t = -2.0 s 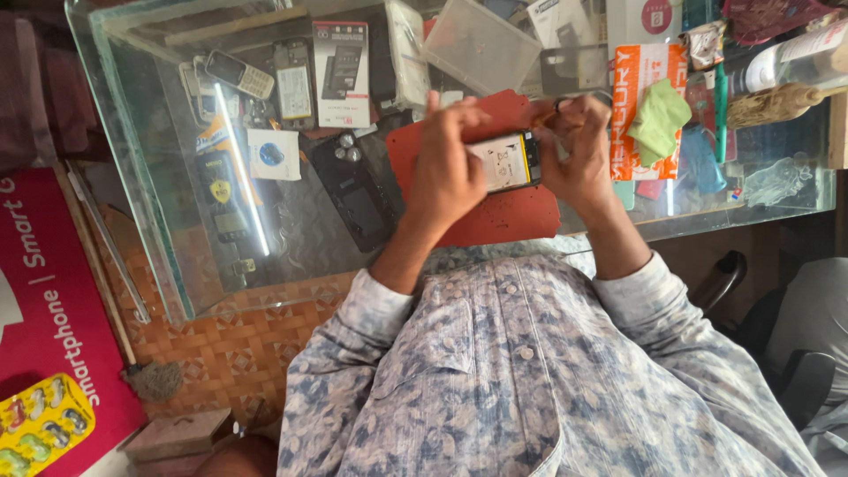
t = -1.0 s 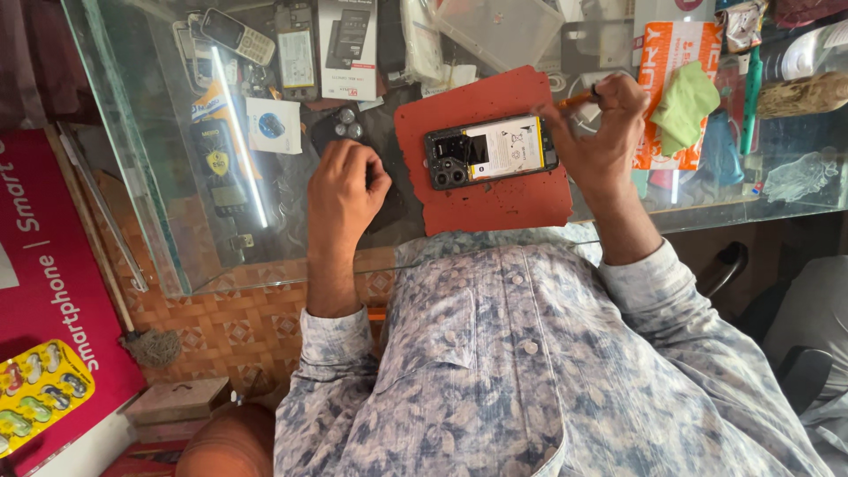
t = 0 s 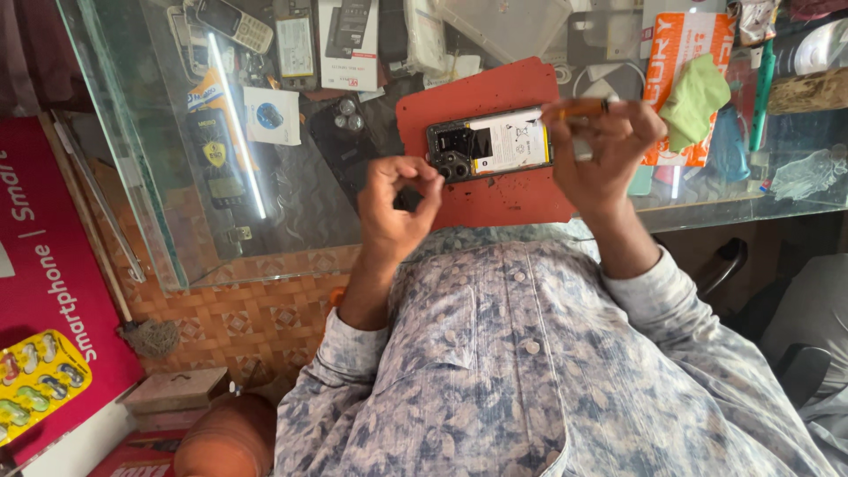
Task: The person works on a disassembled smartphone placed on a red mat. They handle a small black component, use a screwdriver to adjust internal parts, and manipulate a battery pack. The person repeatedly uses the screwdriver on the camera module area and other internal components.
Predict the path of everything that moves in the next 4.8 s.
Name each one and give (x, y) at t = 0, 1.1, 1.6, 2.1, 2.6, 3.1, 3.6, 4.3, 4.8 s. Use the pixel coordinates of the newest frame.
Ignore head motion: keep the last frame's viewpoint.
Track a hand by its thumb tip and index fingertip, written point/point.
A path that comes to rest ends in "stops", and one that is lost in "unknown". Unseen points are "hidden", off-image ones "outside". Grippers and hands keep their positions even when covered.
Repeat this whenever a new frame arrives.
orange precision screwdriver: (578, 109) (553, 154) (587, 127) (582, 123) (582, 125) (579, 126) (586, 122) (583, 187) (576, 173)
left hand: (438, 179)/(411, 169) (520, 161)/(509, 126) (530, 148)/(549, 116) (495, 149)/(514, 115) (349, 164)/(348, 155) (392, 164)/(386, 163) (425, 163)/(414, 158) (525, 183)/(508, 168) (539, 169)/(525, 150)
right hand: (557, 118)/(609, 103) (548, 164)/(572, 164) (585, 140)/(616, 126) (576, 135)/(613, 124) (566, 132)/(620, 118) (564, 127)/(605, 114) (575, 132)/(611, 114) (562, 186)/(629, 192) (569, 174)/(607, 179)

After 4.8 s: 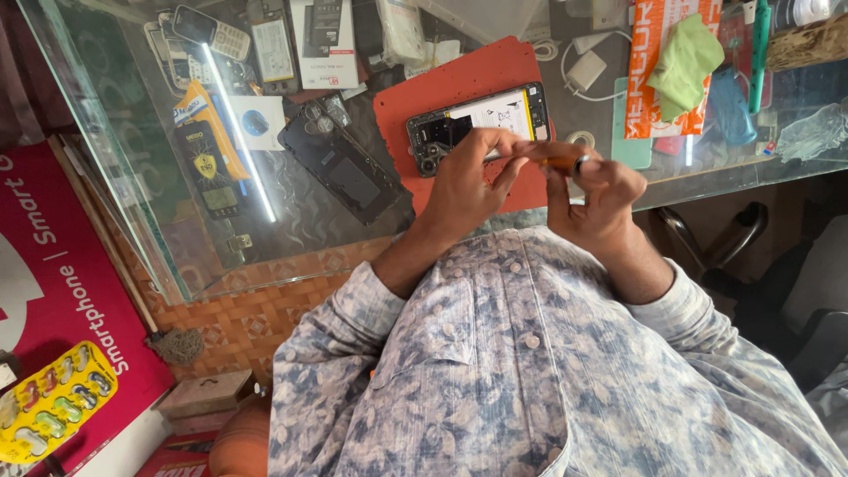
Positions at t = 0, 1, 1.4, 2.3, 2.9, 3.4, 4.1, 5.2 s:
orange precision screwdriver: (556, 162) (558, 141) (564, 143) (567, 129) (565, 132) (569, 131) (442, 143) (431, 152)
left hand: (524, 159)/(506, 141) (468, 142)/(476, 119) (337, 151)/(335, 142) (359, 157)/(350, 159) (385, 168)/(363, 160) (448, 182)/(422, 168) (421, 195)/(412, 193) (425, 195)/(415, 192)
right hand: (551, 163)/(586, 166) (541, 140)/(577, 131) (545, 141)/(585, 133) (557, 141)/(589, 132) (556, 144)/(585, 133) (562, 142)/(593, 130) (451, 148)/(460, 134) (437, 159)/(443, 150)

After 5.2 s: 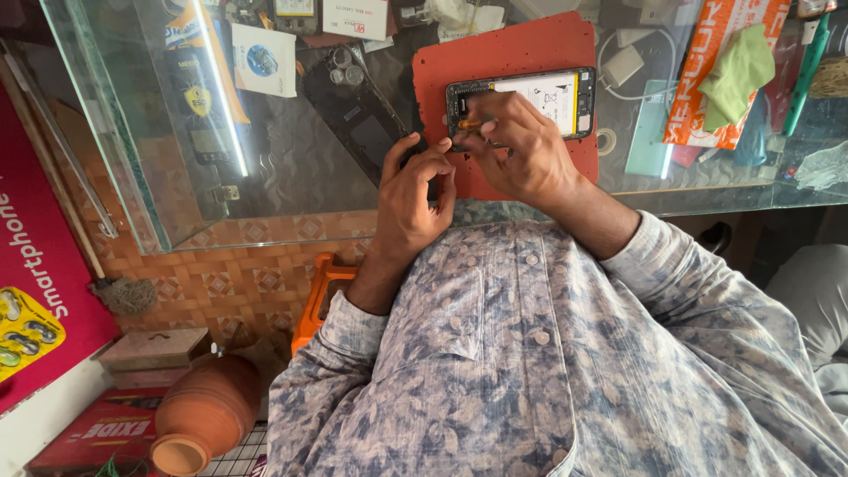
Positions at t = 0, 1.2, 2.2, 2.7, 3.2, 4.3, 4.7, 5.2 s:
orange precision screwdriver: (470, 125) (485, 160) (628, 77) (620, 76) (621, 73) (632, 73) (589, 109) (516, 170)
left hand: (449, 170)/(443, 165) (455, 162)/(423, 146) (551, 107)/(573, 71) (513, 94)/(536, 56) (357, 117)/(356, 108) (378, 108)/(370, 108) (388, 133)/(364, 120) (465, 175)/(429, 158)
right hand: (473, 133)/(487, 125) (477, 166)/(503, 156) (621, 93)/(664, 73) (606, 87)/(655, 72) (599, 88)/(665, 71) (611, 79)/(667, 66) (564, 117)/(631, 97) (496, 177)/(557, 172)

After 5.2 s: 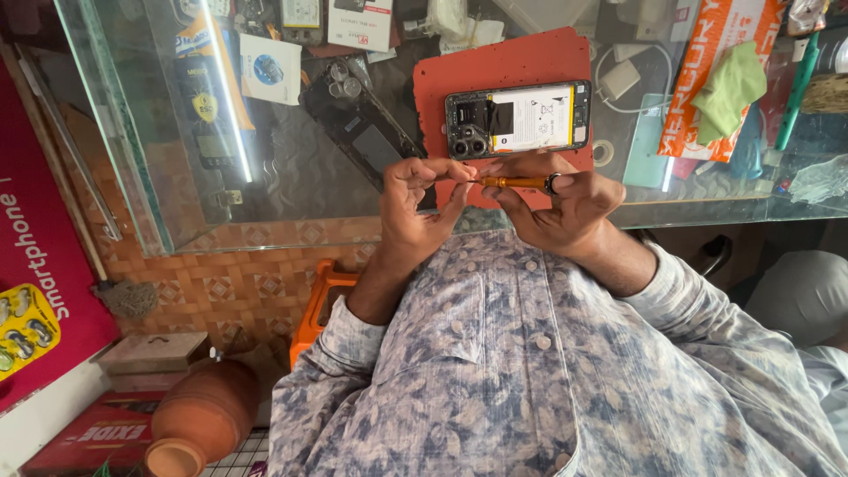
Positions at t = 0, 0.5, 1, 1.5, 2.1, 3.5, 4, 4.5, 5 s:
orange precision screwdriver: (517, 183) (509, 187) (472, 150) (466, 146) (462, 151) (462, 148) (451, 146) (501, 168) (542, 192)
left hand: (467, 187)/(433, 170) (465, 183)/(433, 168) (456, 162)/(429, 138) (432, 167)/(425, 142) (432, 169)/(429, 151) (408, 136)/(403, 136) (403, 128)/(396, 130) (396, 126)/(386, 122) (457, 181)/(424, 161)
right hand: (498, 189)/(557, 185) (491, 192)/(541, 186) (478, 157)/(488, 146) (469, 154)/(478, 142) (462, 162)/(473, 156) (451, 158)/(471, 151) (464, 161)/(466, 151) (486, 174)/(511, 169) (521, 195)/(583, 180)

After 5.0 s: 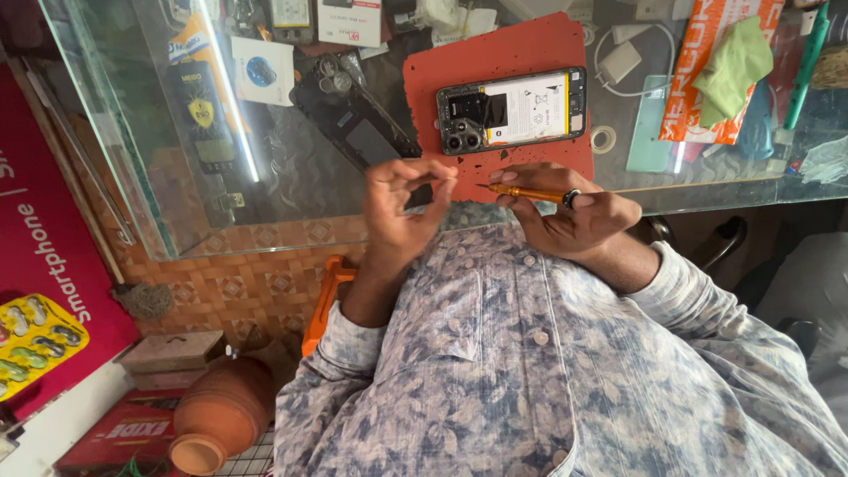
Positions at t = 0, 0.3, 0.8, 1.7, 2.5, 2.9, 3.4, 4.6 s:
orange precision screwdriver: (533, 193) (532, 196) (515, 203) (499, 167) (472, 184) (477, 144) stops
left hand: (449, 183)/(414, 164) (471, 189)/(434, 172) (469, 194)/(437, 181) (464, 156)/(439, 143) (463, 156)/(441, 142) (464, 154)/(443, 128) (445, 154)/(446, 137) (416, 161)/(415, 148)
right hand: (513, 196)/(573, 181) (515, 195)/(571, 198) (499, 201)/(554, 212) (494, 167)/(527, 170) (482, 184)/(487, 191) (485, 150)/(497, 145) (484, 150)/(497, 142) (485, 146)/(504, 144)

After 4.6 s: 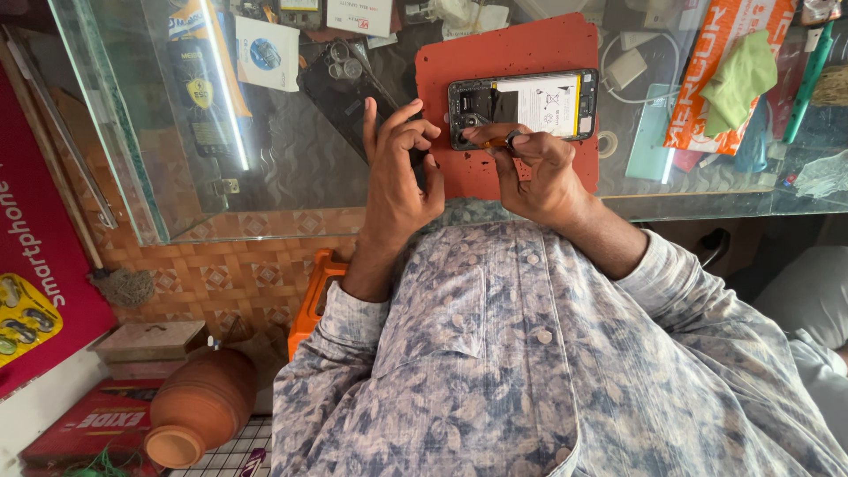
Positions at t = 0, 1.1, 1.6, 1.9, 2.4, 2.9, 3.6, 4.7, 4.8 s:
orange precision screwdriver: (496, 142) (464, 145) (463, 149) (469, 146) (484, 144) (535, 159) (497, 87) (481, 73) (496, 71)
left hand: (424, 155)/(425, 141) (413, 139)/(406, 140) (420, 133)/(408, 131) (427, 137)/(414, 129) (451, 158)/(432, 146) (487, 160)/(464, 142) (468, 105)/(461, 69) (494, 160)/(459, 81) (494, 157)/(463, 82)
right hand: (496, 144)/(518, 143) (478, 161)/(497, 146) (474, 166)/(494, 146) (473, 163)/(485, 150) (481, 158)/(503, 144) (517, 165)/(581, 159) (502, 101)/(524, 84) (485, 100)/(505, 74) (479, 84)/(499, 62)

